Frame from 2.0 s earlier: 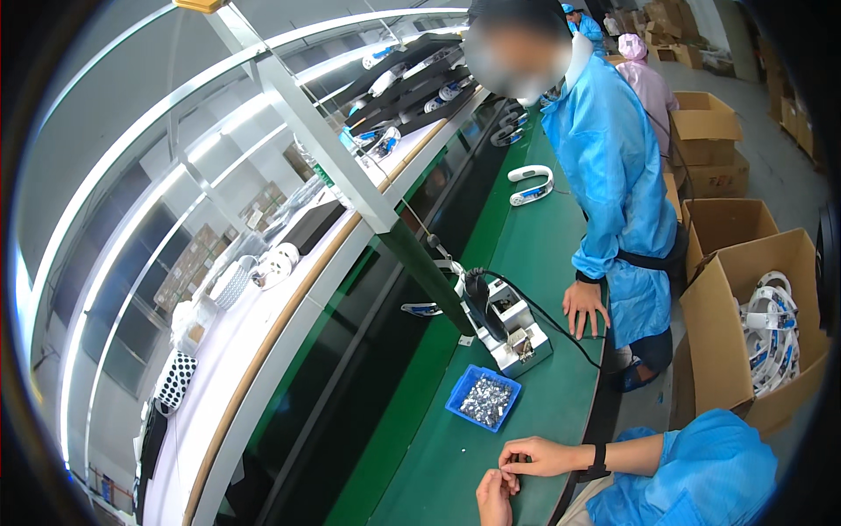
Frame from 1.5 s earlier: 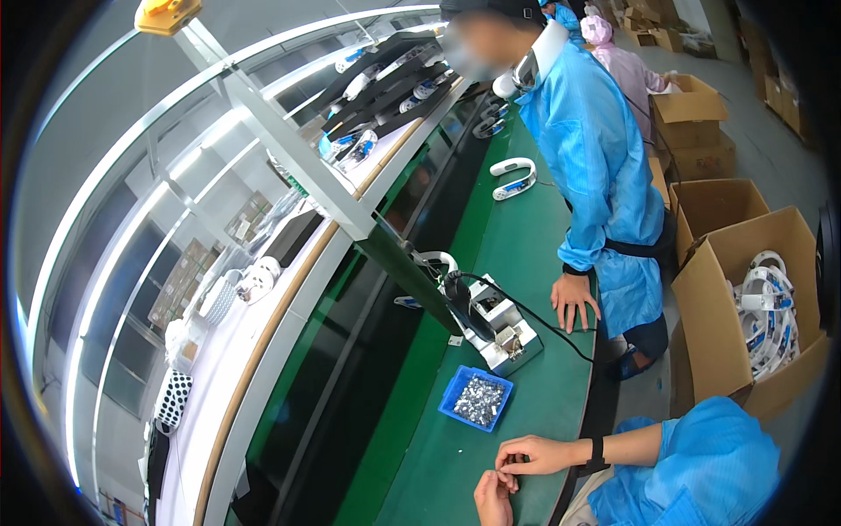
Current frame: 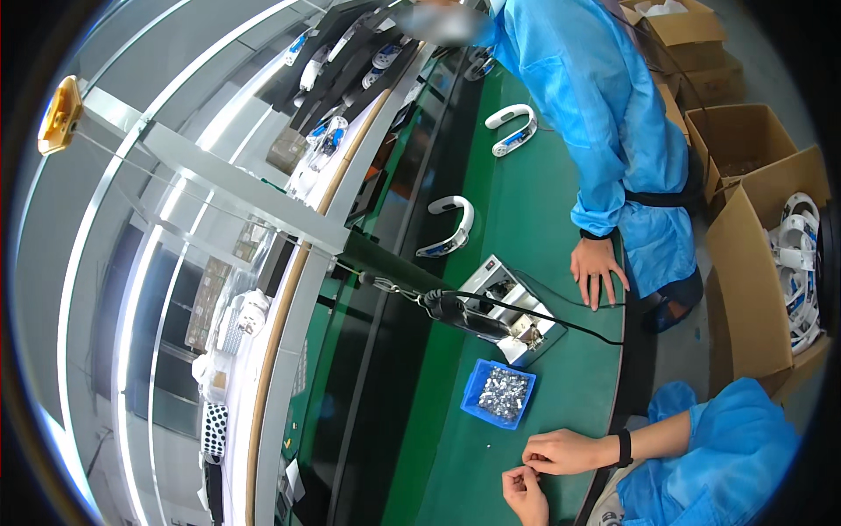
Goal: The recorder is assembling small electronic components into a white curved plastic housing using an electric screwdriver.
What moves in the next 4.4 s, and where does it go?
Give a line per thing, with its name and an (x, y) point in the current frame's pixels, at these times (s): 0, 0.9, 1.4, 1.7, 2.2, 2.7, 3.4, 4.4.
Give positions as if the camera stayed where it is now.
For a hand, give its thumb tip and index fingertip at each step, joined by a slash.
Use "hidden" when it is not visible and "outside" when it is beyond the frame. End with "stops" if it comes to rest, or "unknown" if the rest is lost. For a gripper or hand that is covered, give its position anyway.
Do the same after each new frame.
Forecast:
left hand: (527, 468)/(532, 470) (530, 465)/(535, 465) (527, 466)/(533, 465) (528, 465)/(529, 462) (526, 464)/(526, 463) (529, 463)/(526, 465) (530, 463)/(527, 452) (533, 463)/(531, 453)

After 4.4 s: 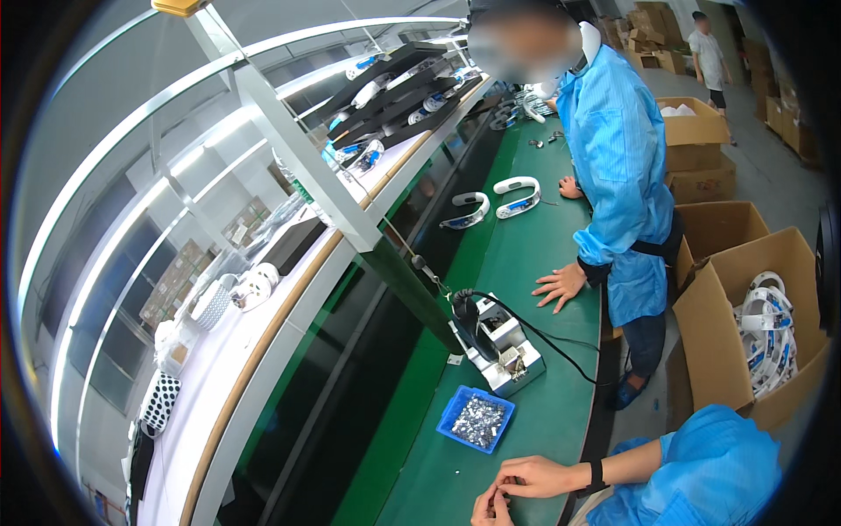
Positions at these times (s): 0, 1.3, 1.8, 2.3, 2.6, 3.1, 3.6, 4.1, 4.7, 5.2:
right hand: (504, 489)/(501, 484) (509, 495)/(508, 491) (510, 493)/(509, 491) (509, 493)/(508, 490) (509, 493)/(507, 490) (497, 491)/(501, 487) (500, 485)/(504, 481) (508, 489)/(509, 485) (517, 478)/(519, 476) (512, 475)/(517, 474)

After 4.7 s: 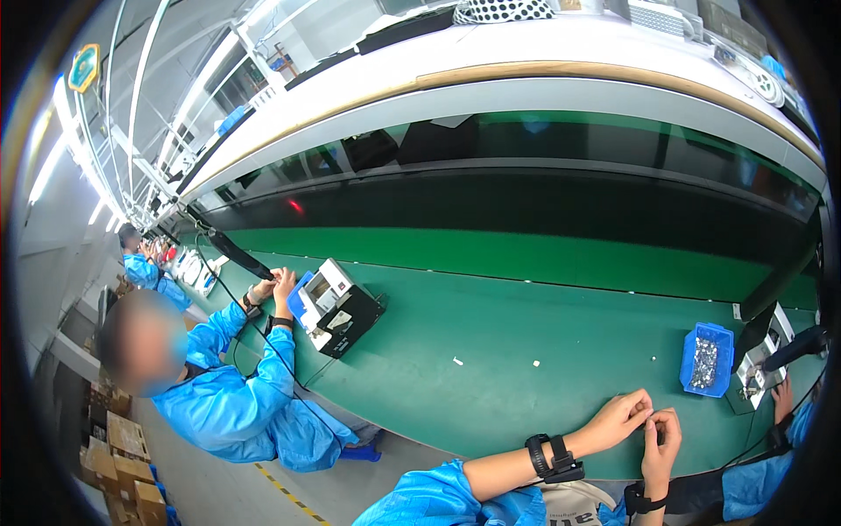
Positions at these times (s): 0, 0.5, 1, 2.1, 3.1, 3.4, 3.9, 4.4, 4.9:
left hand: (651, 409)/(646, 412) (648, 411)/(646, 411) (648, 410)/(648, 406) (628, 405)/(627, 404) (637, 414)/(633, 410) (642, 415)/(636, 412) (644, 417)/(637, 412) (644, 419)/(636, 414) (640, 424)/(632, 419)
right hand: (648, 423)/(650, 424) (652, 417)/(652, 421) (649, 416)/(650, 418) (634, 416)/(637, 412) (644, 417)/(646, 419) (646, 413)/(648, 416) (650, 412)/(651, 416) (648, 418)/(650, 421) (645, 420)/(646, 422)

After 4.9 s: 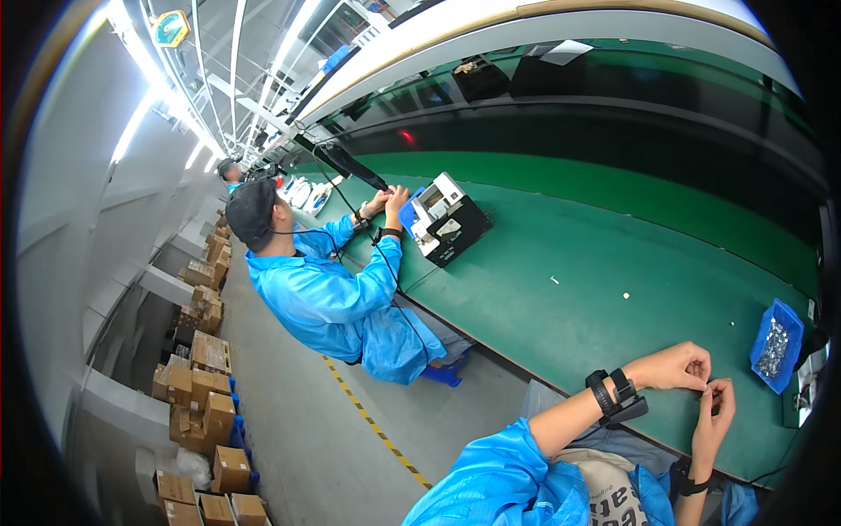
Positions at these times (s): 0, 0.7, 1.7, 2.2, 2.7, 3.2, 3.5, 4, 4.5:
left hand: (704, 390)/(699, 383) (710, 388)/(703, 383) (711, 390)/(707, 386) (696, 385)/(697, 381) (693, 380)/(691, 377) (693, 376)/(690, 372) (694, 380)/(692, 377) (718, 378)/(715, 372) (720, 365)/(716, 364)
right hand: (709, 390)/(709, 393) (715, 387)/(716, 390) (715, 391)/(716, 394) (703, 388)/(705, 385) (696, 387)/(700, 383) (695, 384)/(698, 380) (698, 388)/(701, 385) (724, 375)/(724, 373) (732, 365)/(730, 363)

